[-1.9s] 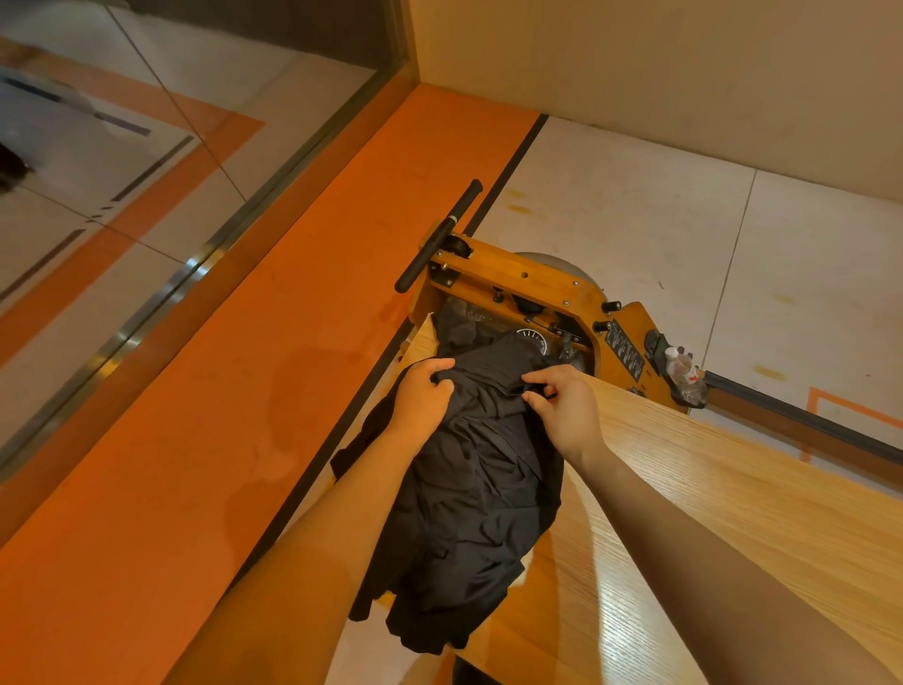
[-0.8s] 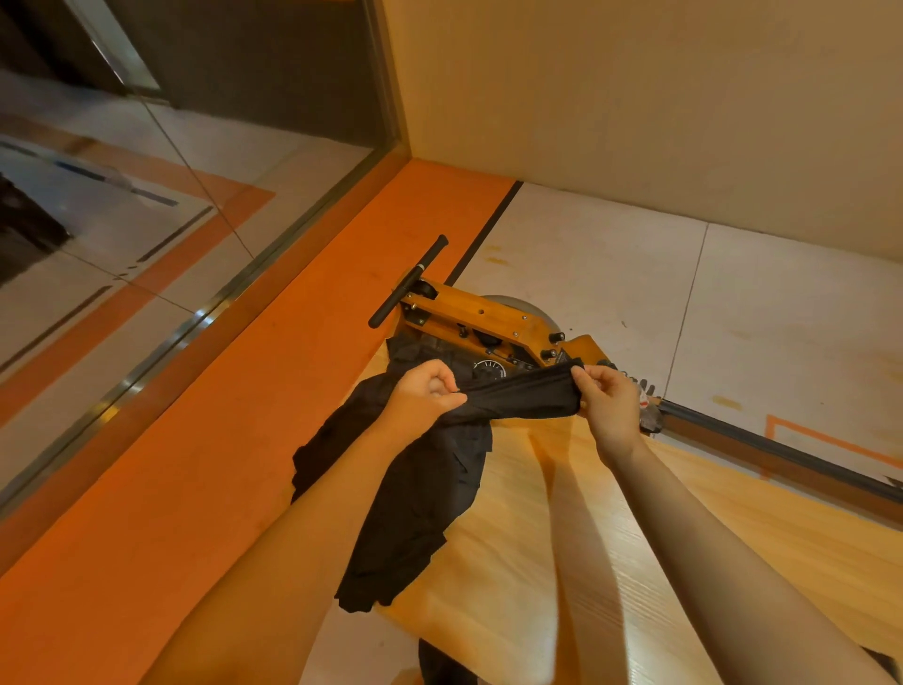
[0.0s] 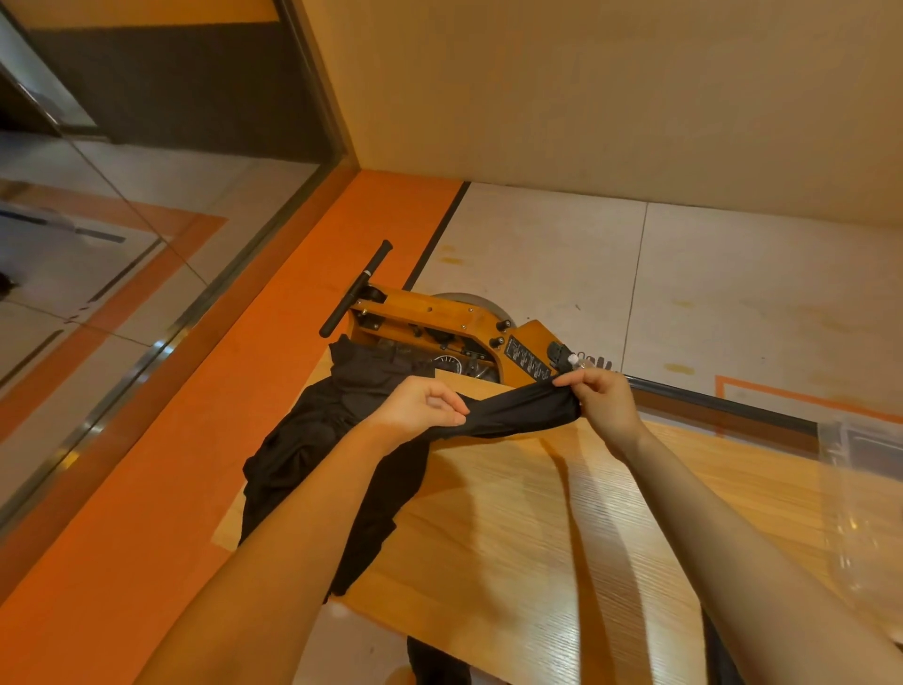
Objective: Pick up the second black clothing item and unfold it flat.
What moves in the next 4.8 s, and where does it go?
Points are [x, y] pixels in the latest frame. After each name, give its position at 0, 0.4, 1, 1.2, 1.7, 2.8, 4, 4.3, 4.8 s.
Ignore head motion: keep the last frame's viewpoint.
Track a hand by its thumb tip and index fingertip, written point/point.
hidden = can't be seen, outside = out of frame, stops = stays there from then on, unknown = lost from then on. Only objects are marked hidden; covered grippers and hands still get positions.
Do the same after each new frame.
black sleeveless V-neck top: [473, 415] [453, 421] [410, 413] [408, 413] [427, 415] [419, 410] [423, 414] stops
left hand: [463, 419]/[467, 412] [440, 416]/[454, 412] [420, 426]/[417, 416] [418, 431]/[411, 421] [425, 446]/[437, 437] [424, 430]/[441, 417] [407, 430]/[423, 425] [396, 431]/[402, 421] [387, 440]/[393, 430]
right hand: [574, 386]/[553, 383] [532, 394]/[516, 385] [433, 424]/[428, 417] [437, 421]/[432, 421] [486, 397]/[481, 398] [436, 427]/[438, 422] [471, 419]/[470, 420] [486, 437]/[475, 426] [483, 456]/[479, 450]

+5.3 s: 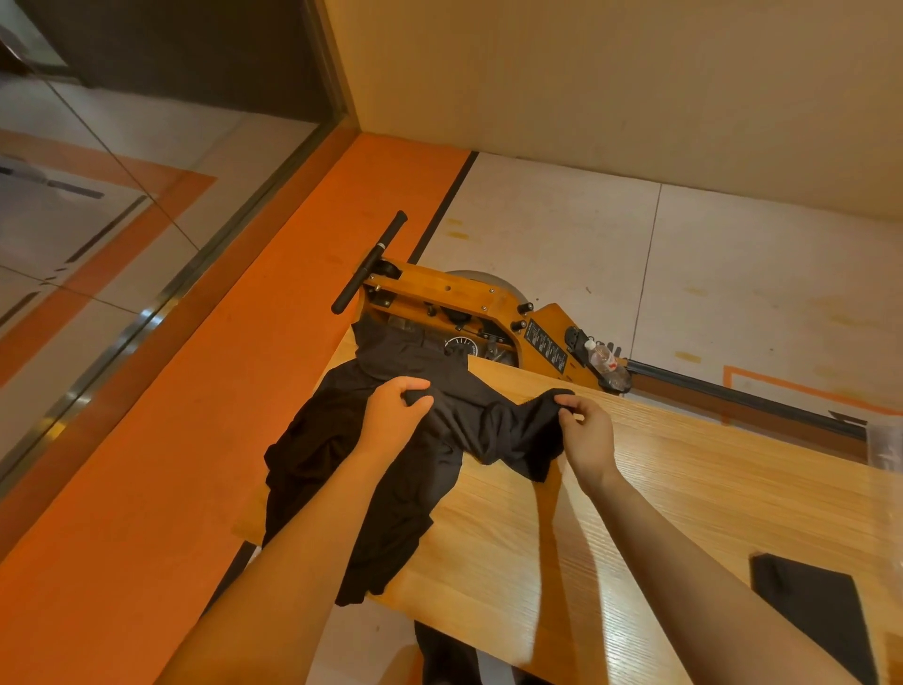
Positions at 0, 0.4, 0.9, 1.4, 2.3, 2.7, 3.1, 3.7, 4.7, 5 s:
black sleeveless V-neck top: [468, 405] [512, 367] [617, 337] [697, 316] [718, 193] [688, 305] [636, 445] [618, 493] [600, 486] [600, 477]
left hand: [427, 399]/[426, 384] [453, 337]/[451, 303] [501, 243]/[509, 207] [574, 157]/[568, 118] outside [555, 210]/[550, 177] [514, 392]/[510, 349] [481, 477]/[475, 447] [496, 409]/[491, 390] [510, 424]/[496, 388]
right hand: [564, 413]/[555, 399] [621, 358]/[621, 333] [852, 334]/[843, 296] outside outside outside [788, 517]/[836, 495] [753, 600]/[775, 571] [734, 526]/[753, 499] [706, 509]/[758, 479]

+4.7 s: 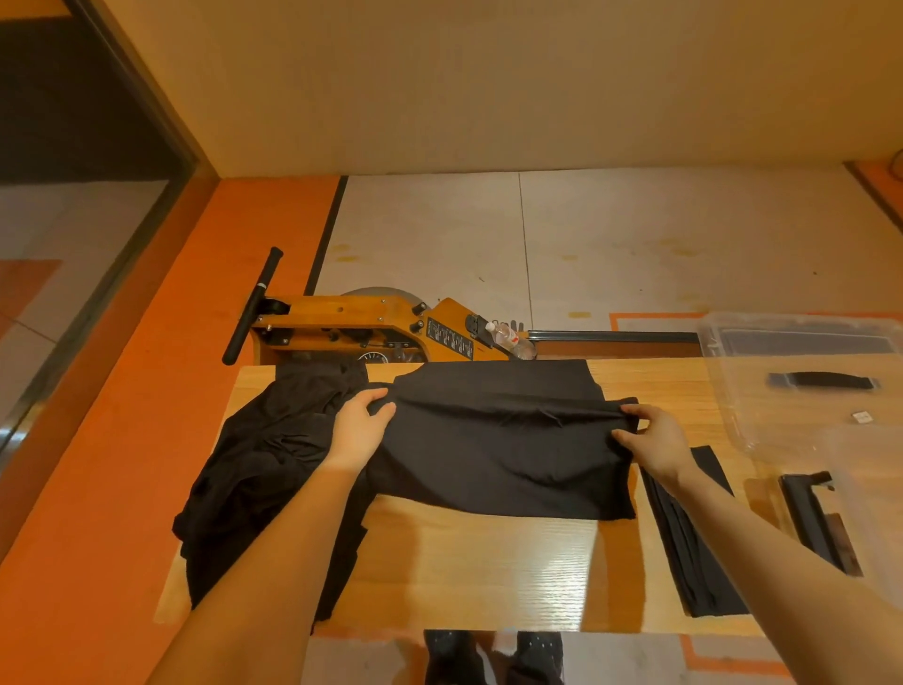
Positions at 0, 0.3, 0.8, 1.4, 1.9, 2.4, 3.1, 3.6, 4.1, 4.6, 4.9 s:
black sleeveless V-neck top: [501, 441] [502, 434] [501, 430] [508, 456] [511, 481] [510, 480] stops
left hand: [392, 402]/[385, 387] [413, 413]/[393, 385] [457, 459]/[442, 396] [464, 520]/[439, 444] [462, 556]/[436, 475] [482, 511]/[465, 436] [463, 474]/[455, 434] [571, 470]/[574, 433] [572, 490]/[574, 447] [565, 492]/[569, 450] [564, 488]/[562, 441]
right hand: [612, 436]/[622, 410] [591, 430]/[622, 392] [532, 463]/[569, 415] [537, 513]/[571, 451] [542, 551]/[572, 489] [617, 475]/[636, 459] [534, 485]/[537, 468] [614, 478]/[630, 475] [616, 475]/[615, 479] [618, 470]/[630, 453] [621, 483]/[635, 454]

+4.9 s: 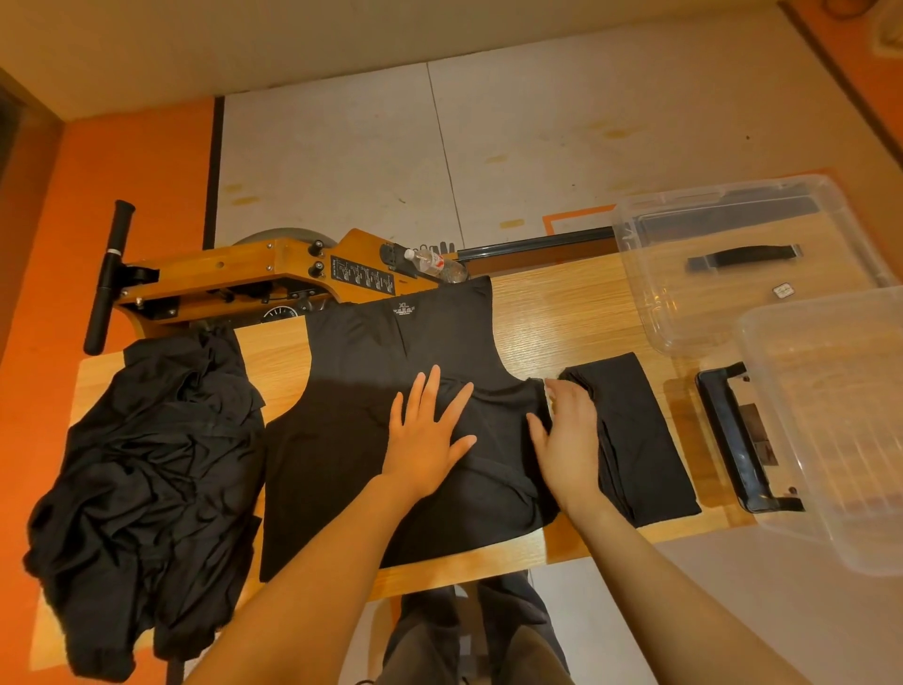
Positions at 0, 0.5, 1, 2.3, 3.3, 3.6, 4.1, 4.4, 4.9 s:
black sleeveless V-neck top: [409, 428] [412, 429] [416, 434] [428, 463] [423, 467] [424, 468] [423, 476] [421, 465] [421, 429]
left hand: [472, 431]/[464, 380] [457, 434]/[442, 385] [364, 447]/[349, 403] [311, 510]/[300, 482] [286, 500]/[282, 496] [285, 525]/[294, 519] [281, 496]/[277, 465] [270, 429]/[260, 397] [282, 359]/[275, 328]
right hand: [532, 413]/[545, 379] [500, 440]/[524, 409] [463, 454]/[482, 398] [448, 517]/[460, 493] [553, 444]/[556, 442] [565, 456]/[545, 452] [543, 431]/[551, 413] [532, 379]/[546, 358] [523, 326]/[532, 303]

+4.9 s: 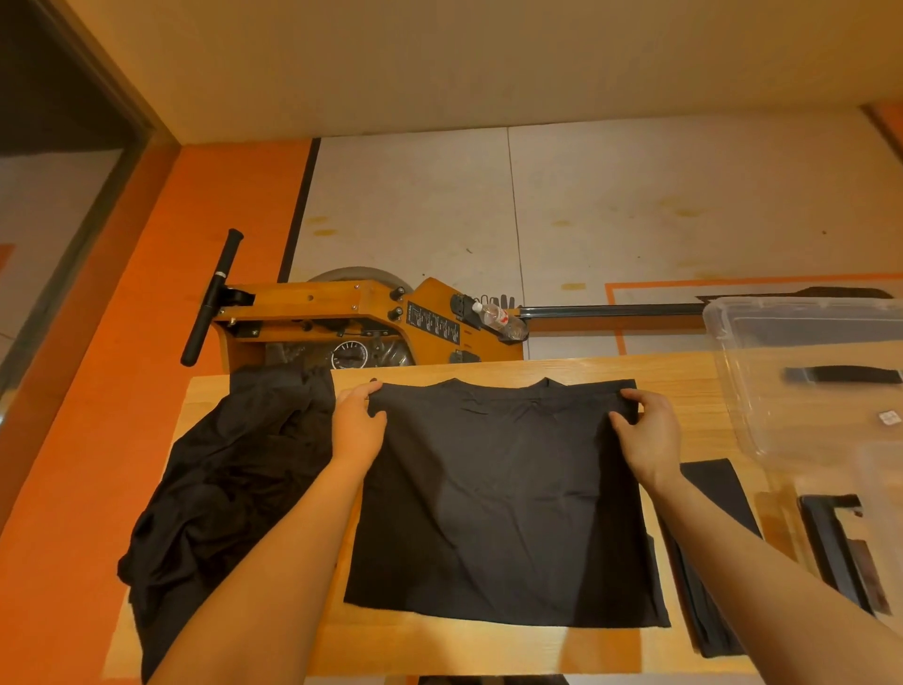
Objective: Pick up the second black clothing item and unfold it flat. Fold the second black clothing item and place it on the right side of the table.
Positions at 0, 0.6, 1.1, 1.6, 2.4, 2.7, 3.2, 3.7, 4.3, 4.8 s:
black sleeveless V-neck top: [504, 501] [507, 471] [507, 485] [508, 548] [504, 541] [501, 541] [495, 483] [494, 480] [494, 490] [494, 491]
left hand: [380, 410]/[376, 378] [405, 394]/[379, 360] [446, 472]/[415, 419] [440, 530]/[404, 480] [457, 494]/[429, 425] [448, 539]/[427, 494] [457, 498]/[431, 440] [437, 556]/[411, 513] [435, 567]/[405, 516] [378, 610]/[369, 587]
right hand: [614, 413]/[624, 391] [590, 400]/[630, 370] [530, 478]/[561, 430] [530, 532]/[558, 478] [514, 490]/[537, 433] [519, 517]/[534, 482] [503, 490]/[521, 438] [542, 545]/[556, 513] [601, 566]/[625, 523] [626, 611]/[639, 578]

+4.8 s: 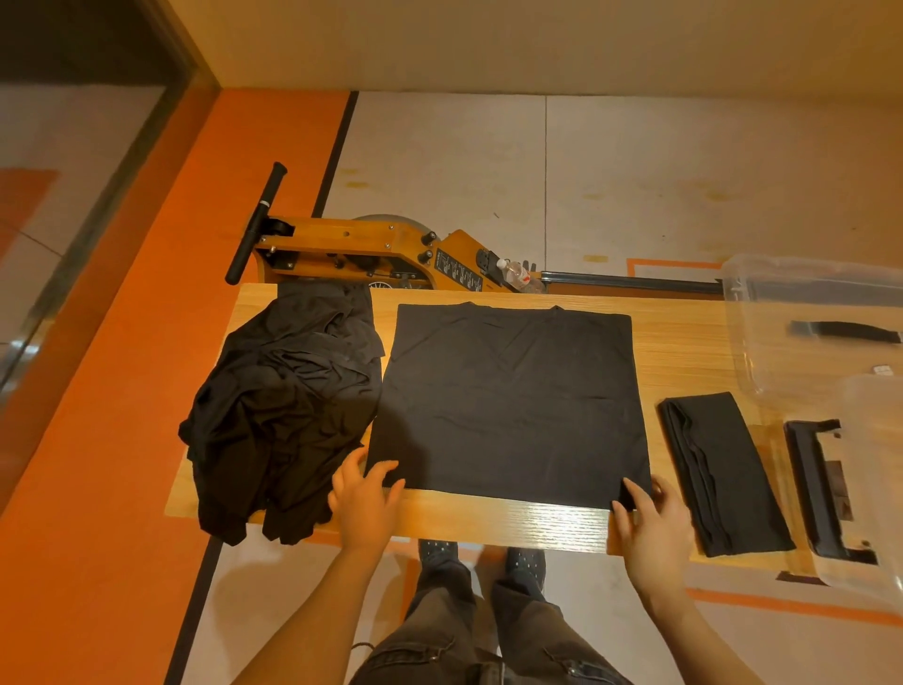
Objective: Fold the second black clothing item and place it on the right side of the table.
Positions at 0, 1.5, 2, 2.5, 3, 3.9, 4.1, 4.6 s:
black sleeveless V-neck top: [511, 400] [511, 402] [513, 370] [512, 365] stops
left hand: [400, 488]/[393, 470] [382, 453]/[388, 438] [392, 379]/[395, 367] [402, 362]/[400, 341] [403, 345]/[401, 340] [404, 357]/[407, 341] [399, 352]/[397, 337] [394, 346]/[391, 331]
right hand: [618, 509]/[632, 486] [638, 498]/[634, 484] [643, 408]/[646, 400] [627, 383]/[635, 365] [623, 368]/[627, 368] [622, 367]/[638, 353] [636, 363]/[638, 361] [633, 367]/[641, 366]

